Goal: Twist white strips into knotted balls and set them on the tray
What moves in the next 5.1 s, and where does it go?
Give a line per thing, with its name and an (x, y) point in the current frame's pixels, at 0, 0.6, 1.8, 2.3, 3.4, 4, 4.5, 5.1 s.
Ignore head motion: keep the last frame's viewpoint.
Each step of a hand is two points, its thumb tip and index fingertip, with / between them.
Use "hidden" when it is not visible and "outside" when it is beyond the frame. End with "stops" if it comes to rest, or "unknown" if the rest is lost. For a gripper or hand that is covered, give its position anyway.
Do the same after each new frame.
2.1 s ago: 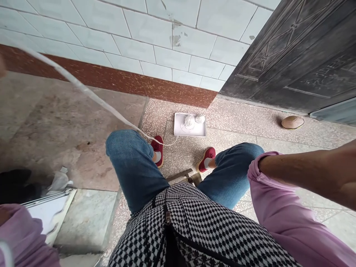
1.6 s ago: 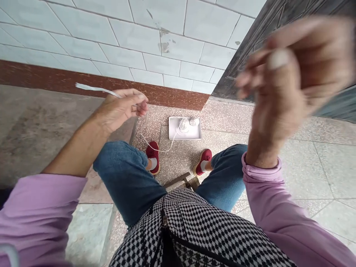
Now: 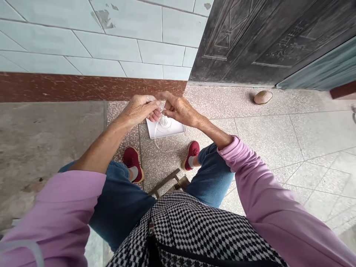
white plastic strip: (161, 111) (166, 105) (146, 90) (160, 101) (150, 91) (164, 105) (148, 93) (164, 103)
left hand: (163, 102)/(159, 109) (161, 99)/(163, 106) (154, 83)/(147, 66) (166, 111)/(167, 95) (160, 96)/(153, 75) (173, 105)/(177, 108) (150, 81)/(157, 76) (172, 100)/(176, 106)
right hand: (162, 111)/(154, 100) (166, 108)/(171, 113) (152, 120)/(155, 124) (160, 100)/(169, 108) (150, 116)/(158, 123) (160, 90)/(177, 97) (152, 110)/(156, 117) (163, 81)/(176, 95)

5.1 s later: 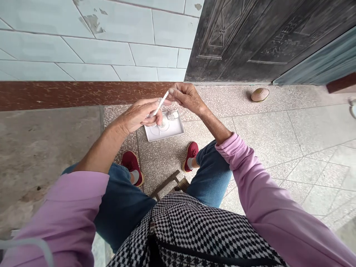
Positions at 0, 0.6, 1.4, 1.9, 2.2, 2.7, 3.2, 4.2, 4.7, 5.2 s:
white plastic strip: (159, 106) (143, 103) (157, 111) (154, 109) (142, 94) (153, 99) (145, 93) (148, 96) (138, 92) (153, 113)
left hand: (167, 103)/(172, 109) (149, 89)/(154, 85) (164, 108)/(167, 110) (163, 100)/(172, 107) (145, 85)/(152, 80) (159, 99)/(163, 98) (149, 87)/(159, 85) (151, 88)/(163, 93) (149, 88)/(146, 77) (169, 104)/(165, 109)
right hand: (157, 84)/(172, 98) (146, 116)/(157, 123) (149, 101)/(168, 108) (152, 87)/(170, 97) (145, 103)/(155, 112) (155, 96)/(163, 105) (152, 98)/(159, 106) (156, 90)/(162, 101) (143, 123)/(151, 129) (147, 100)/(163, 110)

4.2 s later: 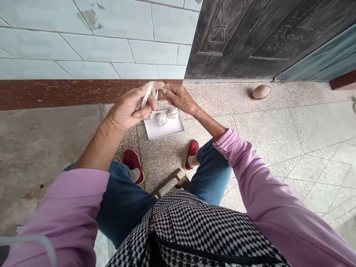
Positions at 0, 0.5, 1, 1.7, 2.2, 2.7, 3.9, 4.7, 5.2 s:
white plastic strip: (148, 93) (137, 89) (153, 111) (132, 83) (148, 98) (144, 92) (151, 103) (148, 98) (133, 88)
left hand: (150, 85)/(163, 90) (149, 85)/(146, 74) (170, 102)/(165, 106) (134, 75)/(145, 71) (162, 96)/(161, 96) (142, 78)/(158, 86) (160, 98)/(160, 105) (158, 90)/(158, 94) (131, 72)/(147, 73)
right hand: (156, 88)/(162, 99) (143, 121)/(151, 127) (147, 97)/(163, 108) (143, 92)/(157, 107) (149, 100)/(159, 106) (153, 82)/(159, 96) (153, 87)/(163, 96) unknown

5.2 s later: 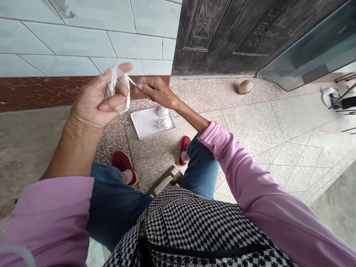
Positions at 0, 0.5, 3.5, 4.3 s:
white plastic strip: (117, 85) (124, 89) (124, 91) (118, 87)
left hand: (112, 67)/(130, 69) (134, 81)/(134, 79) (134, 84)/(134, 83) (127, 78)/(127, 75)
right hand: (130, 80)/(139, 96) (118, 99)/(134, 108) (114, 97)/(132, 110) (112, 113)/(132, 121)

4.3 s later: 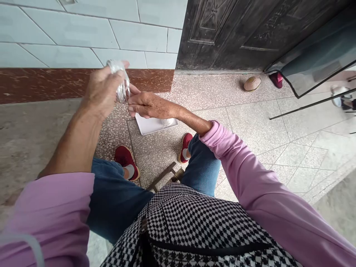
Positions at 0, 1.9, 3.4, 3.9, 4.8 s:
white plastic strip: (121, 80) (132, 93) (137, 88) (139, 85) (138, 91)
left hand: (129, 71)/(130, 67) (144, 83)/(148, 93) (133, 92)/(137, 81) (142, 89)/(140, 93) (125, 98)/(127, 99)

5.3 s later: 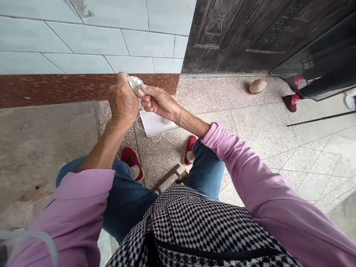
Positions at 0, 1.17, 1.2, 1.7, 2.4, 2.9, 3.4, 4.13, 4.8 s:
white plastic strip: (136, 86) (141, 88) (141, 89) (146, 95) (137, 84) (136, 84) (131, 81) (116, 75) (141, 96)
left hand: (133, 89)/(129, 87) (136, 100)/(135, 77) (137, 102)/(137, 81) (150, 110)/(148, 105) (137, 85)/(137, 85) (139, 88)/(136, 85) (140, 80)/(133, 83) (133, 77)/(120, 78) (151, 105)/(147, 89)
right hand: (132, 69)/(138, 93) (150, 88)/(151, 88) (150, 88)/(151, 88) (152, 90)/(150, 93) (135, 76)/(146, 95) (139, 90)/(143, 90) (129, 89)/(133, 90) (142, 70)/(142, 82) (137, 93)/(137, 93)

